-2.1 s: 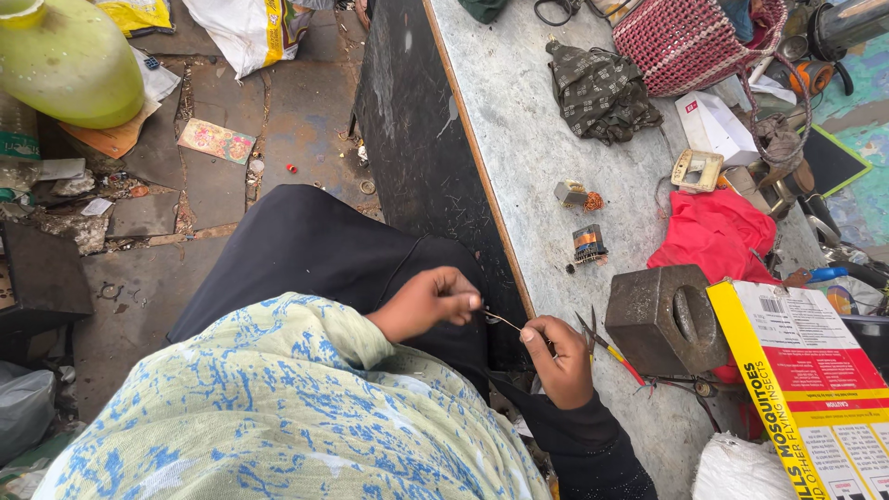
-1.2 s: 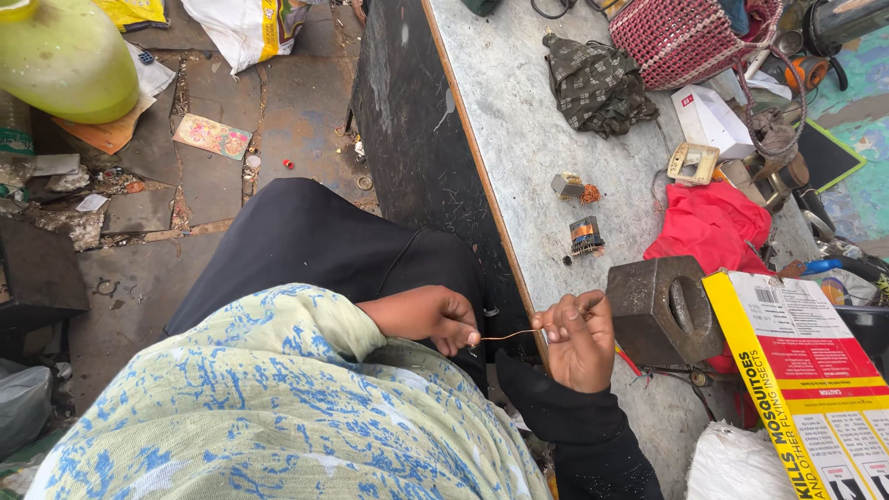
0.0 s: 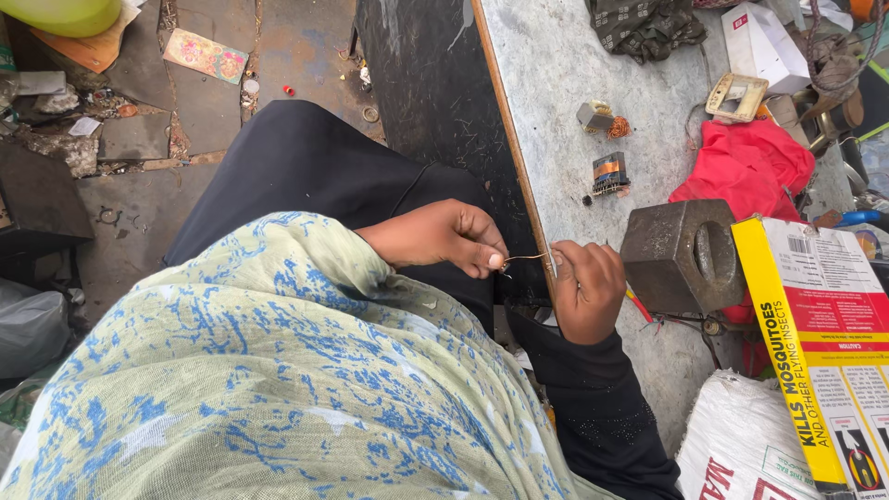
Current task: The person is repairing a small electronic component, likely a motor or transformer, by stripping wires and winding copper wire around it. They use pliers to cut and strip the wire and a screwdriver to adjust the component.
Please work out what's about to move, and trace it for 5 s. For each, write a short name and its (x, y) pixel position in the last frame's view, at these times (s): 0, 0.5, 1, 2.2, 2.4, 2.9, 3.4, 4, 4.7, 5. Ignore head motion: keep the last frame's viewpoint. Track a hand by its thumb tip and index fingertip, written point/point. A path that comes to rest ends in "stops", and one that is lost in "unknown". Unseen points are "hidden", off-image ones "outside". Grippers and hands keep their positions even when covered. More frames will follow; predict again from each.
small coil component with copper wire: (508, 261) (506, 272) (497, 280) (496, 272) (480, 220) (494, 264) (497, 285) (493, 278) (498, 255) (492, 246)
left hand: (495, 254)/(499, 256) (487, 270)/(486, 273) (488, 264)/(491, 274) (474, 267)/(468, 265) (466, 208)/(469, 211) (480, 247)/(483, 252) (479, 284)/(482, 284) (481, 270)/(477, 267) (484, 254)/(494, 255) (480, 235)/(493, 237)
right hand: (557, 250)/(559, 244) (591, 257)/(583, 256) (515, 295)/(526, 266) (537, 280)/(535, 279) (511, 303)/(515, 304) (569, 272)/(563, 285) (519, 279)/(546, 253) (522, 301)/(545, 269) (575, 250)/(565, 249) (514, 270)/(528, 235)

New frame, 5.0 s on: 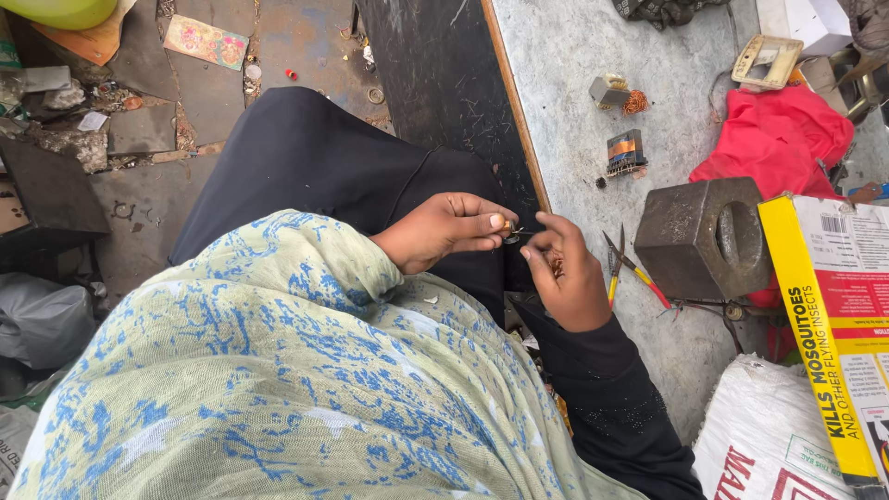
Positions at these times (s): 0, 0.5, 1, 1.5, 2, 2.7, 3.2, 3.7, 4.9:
small coil component with copper wire: (510, 228) (508, 225) (508, 227) (514, 251) (511, 242) (512, 229) (511, 214) (506, 231) (608, 74)
left hand: (496, 217)/(511, 218) (495, 211)/(508, 217) (494, 226)/(501, 222) (502, 251)/(510, 246) (494, 230)/(506, 233) (483, 223)/(490, 217) (487, 209)/(492, 192) (495, 238)/(508, 220) outside
right hand: (534, 252)/(547, 215) (533, 265)/(569, 206) (551, 243)/(564, 217) (520, 259)/(540, 254) (527, 259)/(540, 256) (528, 254)/(551, 258) (521, 241)/(563, 221) (522, 244)/(519, 228) (596, 79)/(606, 62)

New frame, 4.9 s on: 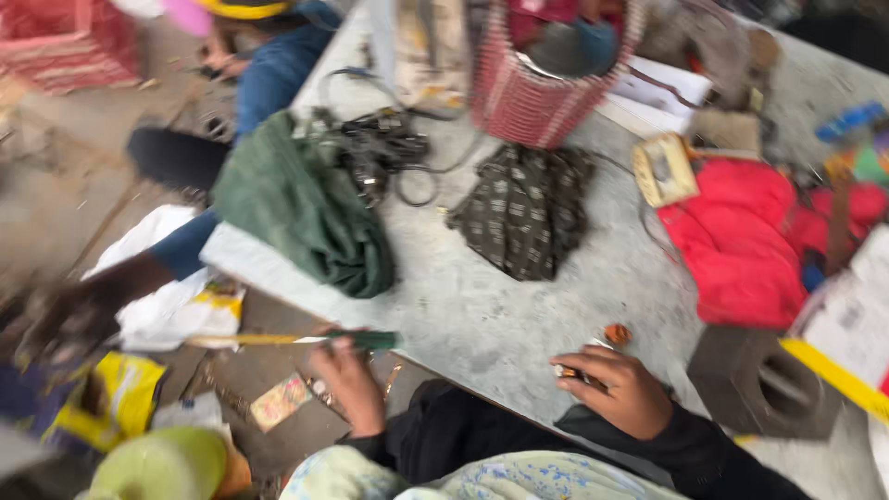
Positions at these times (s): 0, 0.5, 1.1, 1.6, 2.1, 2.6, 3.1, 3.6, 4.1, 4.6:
small coil component with copper wire: (567, 372) (641, 377) (799, 484) (814, 479) (739, 443) outside (654, 438) (686, 423) (740, 464) (756, 427)
green-handled screwdriver with yellow shaft: (306, 339) (486, 239) (628, 258) stops
left hand: (343, 339)/(336, 327) (497, 301)/(474, 276) (417, 383)/(473, 367) outside outside outside (645, 433)/(655, 424) (648, 396)/(647, 395) (712, 458)/(713, 448) (736, 424)/(743, 418)
right hand: (564, 388)/(555, 361) (629, 387)/(629, 358) (772, 479)/(796, 458) (788, 470)/(814, 450) (720, 444)/(745, 424) outside (651, 460)/(666, 444) (728, 472)/(727, 467) outside/(776, 475) (857, 416)/(808, 406)

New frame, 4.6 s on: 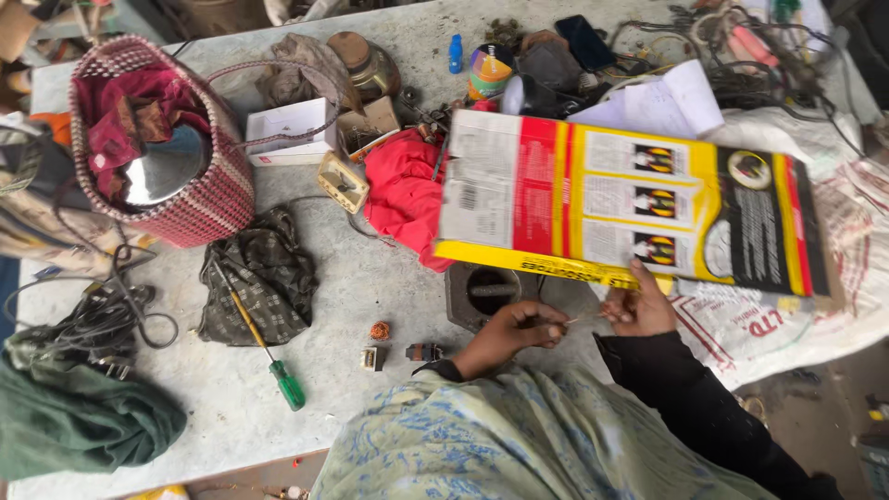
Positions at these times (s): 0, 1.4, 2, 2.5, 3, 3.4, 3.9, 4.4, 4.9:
small coil component with copper wire: (575, 321) hidden hidden (827, 136) (716, 211) (409, 429) outside outside outside
long green-handled screwdriver with yellow shaft: hidden outside outside (778, 92) (562, 250) (268, 466) (19, 473) (31, 413) outside
yellow and red mosquito racquet box: (632, 201) (508, 201) stops
left hand: (552, 333)/(561, 322) (574, 222)/(574, 210) (610, 220)/(611, 221) (808, 132)/(795, 142) (704, 220)/(634, 147) (390, 451)/(368, 389) outside outside outside
right hand: (629, 261)/(606, 274) outside (879, 81)/outside unknown

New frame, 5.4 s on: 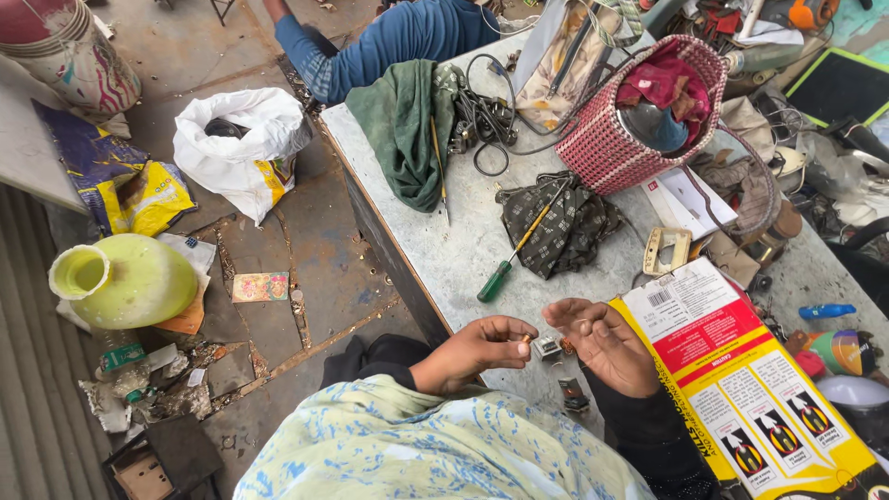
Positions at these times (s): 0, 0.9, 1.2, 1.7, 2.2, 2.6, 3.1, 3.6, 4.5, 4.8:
small coil component with copper wire: (531, 340) hidden hidden (563, 408) (590, 410) (635, 425) (604, 474) outside outside outside
long green-handled screwdriver with yellow shaft: (436, 150) (414, 153) (416, 159) (312, 179) (315, 135) hidden hidden hidden hidden hidden
left hand: (523, 346)/(534, 334) (447, 205)/(429, 203) (431, 187)/(419, 188) (394, 207)/(395, 204) (336, 173)/(343, 163) (586, 384)/(599, 357) (581, 460)/(589, 453) outside outside outside
right hand: (595, 326)/(582, 332) (606, 393)/(592, 392) (600, 403)/(586, 404) (591, 394)/(580, 394) (613, 403)/(602, 400) (673, 447)/(661, 438) outside outside outside outside

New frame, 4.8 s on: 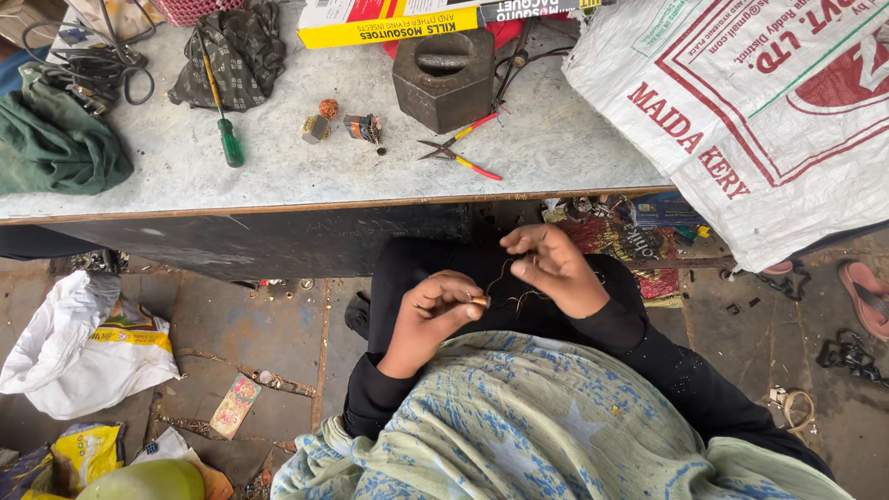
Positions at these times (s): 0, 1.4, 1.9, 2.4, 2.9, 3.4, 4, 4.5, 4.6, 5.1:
small coil component with copper wire: (482, 299) (498, 289) (468, 279) (491, 291) (502, 294) (471, 288) (510, 287) (517, 293) (515, 291) (508, 287)
left hand: (475, 310)/(476, 294) (483, 292)/(498, 284) (449, 282)/(462, 274) (479, 294)/(488, 289) (472, 286)/(484, 287) (458, 283)/(462, 277) (496, 292)/(501, 285) (498, 304)/(496, 297) (495, 301)/(492, 295) (484, 299)/(485, 292)
right hand: (514, 272)/(516, 248) (484, 316)/(479, 258) (503, 309)/(490, 269) (500, 260)/(487, 256) (526, 237)/(516, 220) (490, 305)/(483, 299) (539, 247)/(531, 251) (572, 245)/(567, 254) (573, 247)/(568, 256) (594, 250)/(588, 258)

